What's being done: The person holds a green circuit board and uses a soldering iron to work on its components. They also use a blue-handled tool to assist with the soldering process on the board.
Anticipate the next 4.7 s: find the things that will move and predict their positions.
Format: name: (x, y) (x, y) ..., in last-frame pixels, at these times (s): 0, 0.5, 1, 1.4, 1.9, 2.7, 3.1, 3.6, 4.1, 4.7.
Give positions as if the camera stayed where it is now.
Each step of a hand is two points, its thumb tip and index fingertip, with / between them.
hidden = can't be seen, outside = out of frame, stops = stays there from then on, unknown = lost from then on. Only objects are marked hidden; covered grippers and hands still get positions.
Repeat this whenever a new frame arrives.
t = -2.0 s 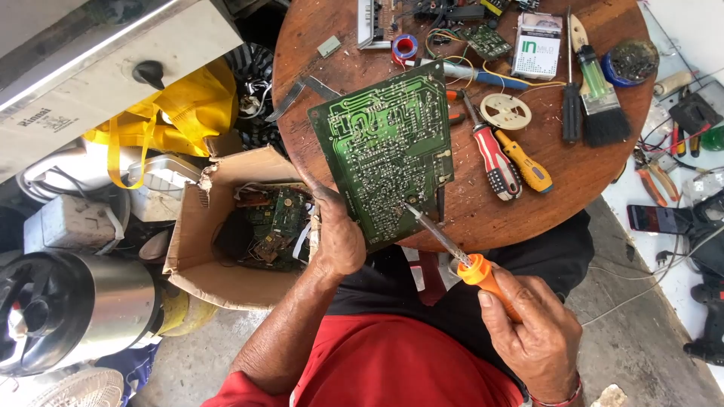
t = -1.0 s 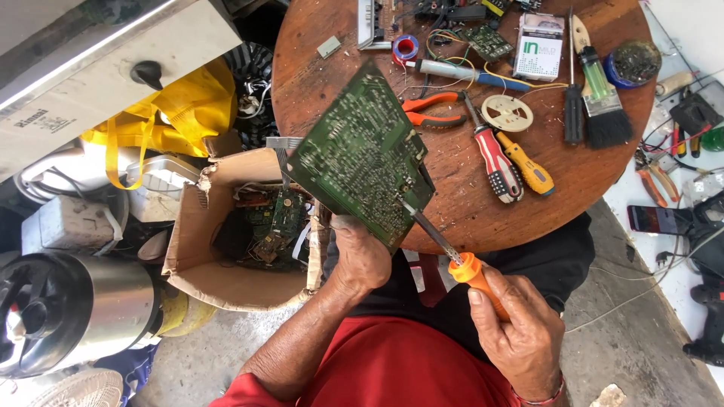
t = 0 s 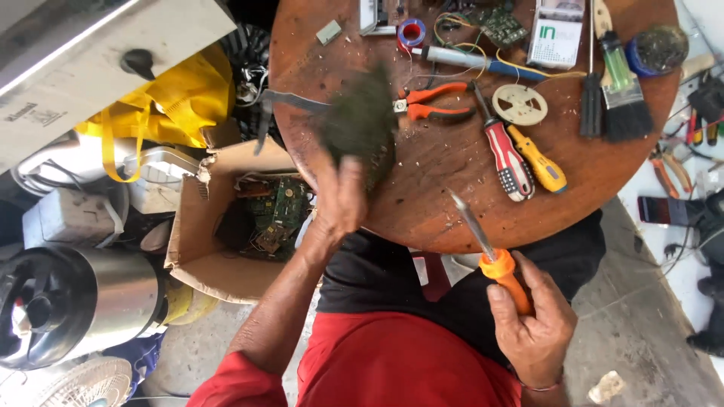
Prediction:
large green circuit board: (360, 127) (385, 160) (435, 156) (435, 152) (439, 151) (416, 159) (413, 166) (383, 153) (384, 150) (389, 155)
orange-handled soldering iron: (497, 263) (457, 220) (523, 194) (529, 204) (518, 194) (507, 244) (494, 235) (513, 262) (549, 251) (445, 284)
left hand: (355, 156)/(356, 130) (353, 159)/(366, 131) (460, 211)/(435, 184) (458, 211)/(439, 183) (456, 198)/(442, 180) (405, 198)/(418, 195) (384, 212)/(390, 193) (353, 198)/(377, 186) (362, 192)/(375, 172) (375, 198)/(382, 178)
right hand: (495, 286)/(515, 259) (436, 216)/(456, 206) (488, 199)/(506, 196) (484, 202)/(500, 201) (479, 199)/(498, 194) (476, 249)/(486, 235) (463, 246)/(474, 228) (497, 299)/(509, 288) (529, 361)/(551, 272) (484, 330)/(485, 294)

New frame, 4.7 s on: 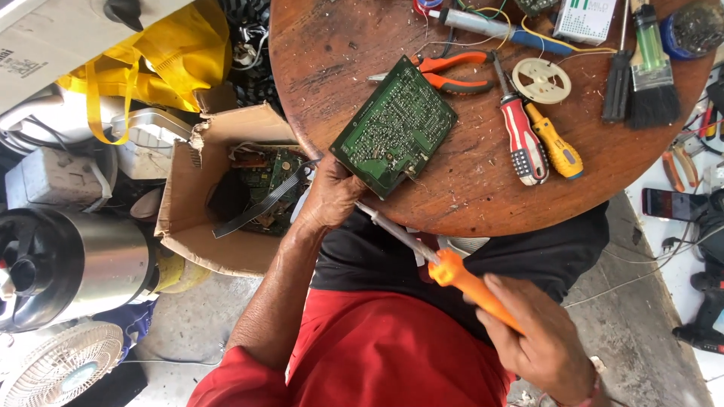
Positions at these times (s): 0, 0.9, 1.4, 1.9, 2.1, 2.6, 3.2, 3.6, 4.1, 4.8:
orange-handled soldering iron: (446, 267) (450, 238) (442, 230) stops
left hand: (378, 173)/(386, 153) (373, 162)/(379, 158) (363, 159)/(379, 165) (370, 162)/(381, 163) (368, 160)/(379, 164) (365, 162)/(376, 167) (367, 162)/(378, 163) (370, 161)/(379, 158) (368, 160)/(375, 167) (364, 164)/(372, 175)
right hand: (483, 315)/(488, 279) (473, 279)/(482, 257) (463, 271)/(474, 250) (462, 271)/(471, 249) (463, 269)/(469, 247) (468, 267)/(473, 245) stops

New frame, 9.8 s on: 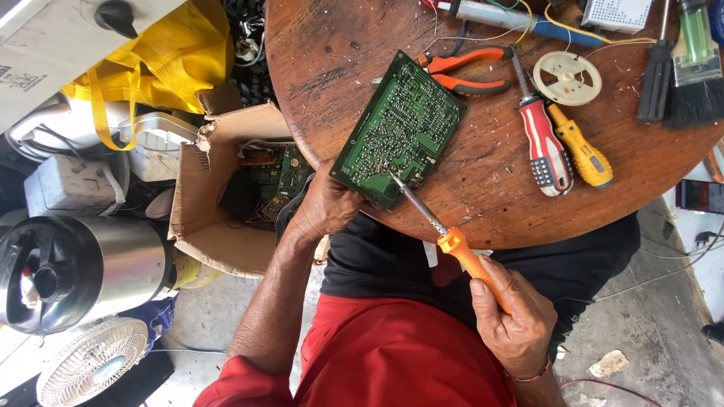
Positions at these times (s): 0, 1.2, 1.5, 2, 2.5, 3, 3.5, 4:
large green circuit board: (399, 130) (400, 131) (401, 131) (404, 128) (404, 126) (415, 147) (429, 155) (416, 157)
orange-handled soldering iron: (452, 241) (447, 241) (448, 244) (447, 244) (447, 242) (548, 223) (494, 153) (475, 153)
left hand: (373, 177)/(379, 184) (376, 179)/(377, 184) (378, 177)/(379, 185) (369, 173)/(377, 181) (363, 174)/(369, 187) (407, 189)/(419, 188) (441, 202)/(431, 192) (441, 212)/(421, 191)
right hand: (476, 284)/(483, 260) (470, 285)/(479, 260) (472, 287)/(480, 263) (470, 287)/(478, 263) (468, 286)/(477, 262) (509, 285)/(512, 267) (474, 216)/(479, 212) (458, 213)/(461, 202)

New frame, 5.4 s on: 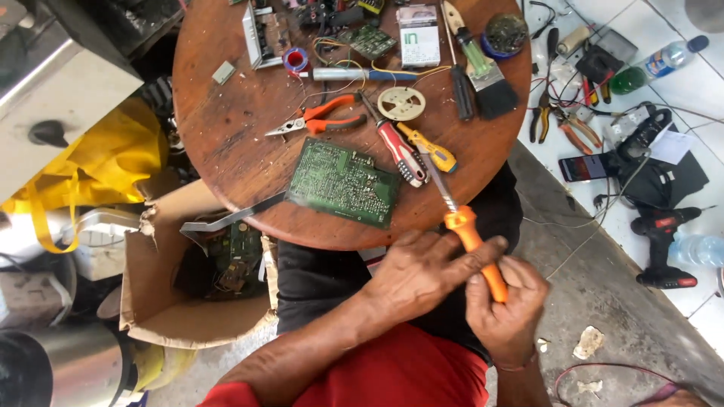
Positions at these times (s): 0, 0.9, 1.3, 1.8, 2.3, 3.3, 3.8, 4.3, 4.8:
orange-handled soldering iron: (460, 220) (541, 231) (538, 234) (522, 235) (505, 238) (492, 239) (487, 241) (479, 244) (456, 250)
blue and silver desoldering pump: (364, 74) (364, 74) (355, 72) (333, 70) (303, 70) (226, 70) (242, 101) (207, 129) (238, 135)
left hand: (464, 261)/(499, 243) (491, 260)/(516, 247) (401, 84)/(410, 73) (383, 59)/(411, 28) (305, 1)/(312, 27) (154, 22)/(186, 29) (202, 84)/(233, 74) (126, 107)/(208, 123) (187, 127)/(236, 95)
right hand: (479, 277)/(506, 260) (571, 295)/(582, 260) (558, 284)/(557, 261) (538, 280)/(541, 258) (523, 283)/(525, 260) (512, 285)/(511, 262) (509, 284)/(496, 278) (504, 287)/(499, 266) (482, 292)/(480, 271)

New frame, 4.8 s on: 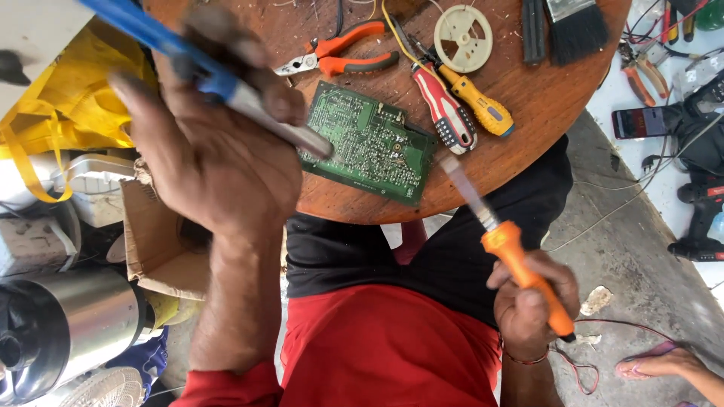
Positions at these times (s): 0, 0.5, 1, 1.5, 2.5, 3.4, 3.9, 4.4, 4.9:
orange-handled soldering iron: (501, 237) (470, 239) (470, 231) (470, 228) (467, 225) (470, 229) (476, 231) (475, 230) (470, 222)
blue and silver desoldering pump: (232, 93) (331, 111) (326, 128) (329, 126) (348, 115) (338, 123) (291, 137) (313, 112) (339, 85)
left hand: (148, 89)/(222, 33) (346, 115)/(332, 77) (325, 149)/(329, 114) (326, 144)/(331, 111) (351, 128)/(350, 107) (335, 121)/(350, 112) (188, 159)/(314, 155) (273, 131)/(311, 98) (325, 94)/(340, 63)
right hand: (531, 293)/(528, 264) (483, 279)/(491, 258) (490, 263)/(494, 243) (491, 258)/(493, 240) (488, 252)/(488, 235) (490, 258)/(492, 239) (496, 264)/(500, 241) (495, 263)/(499, 242) (486, 252)/(494, 234)

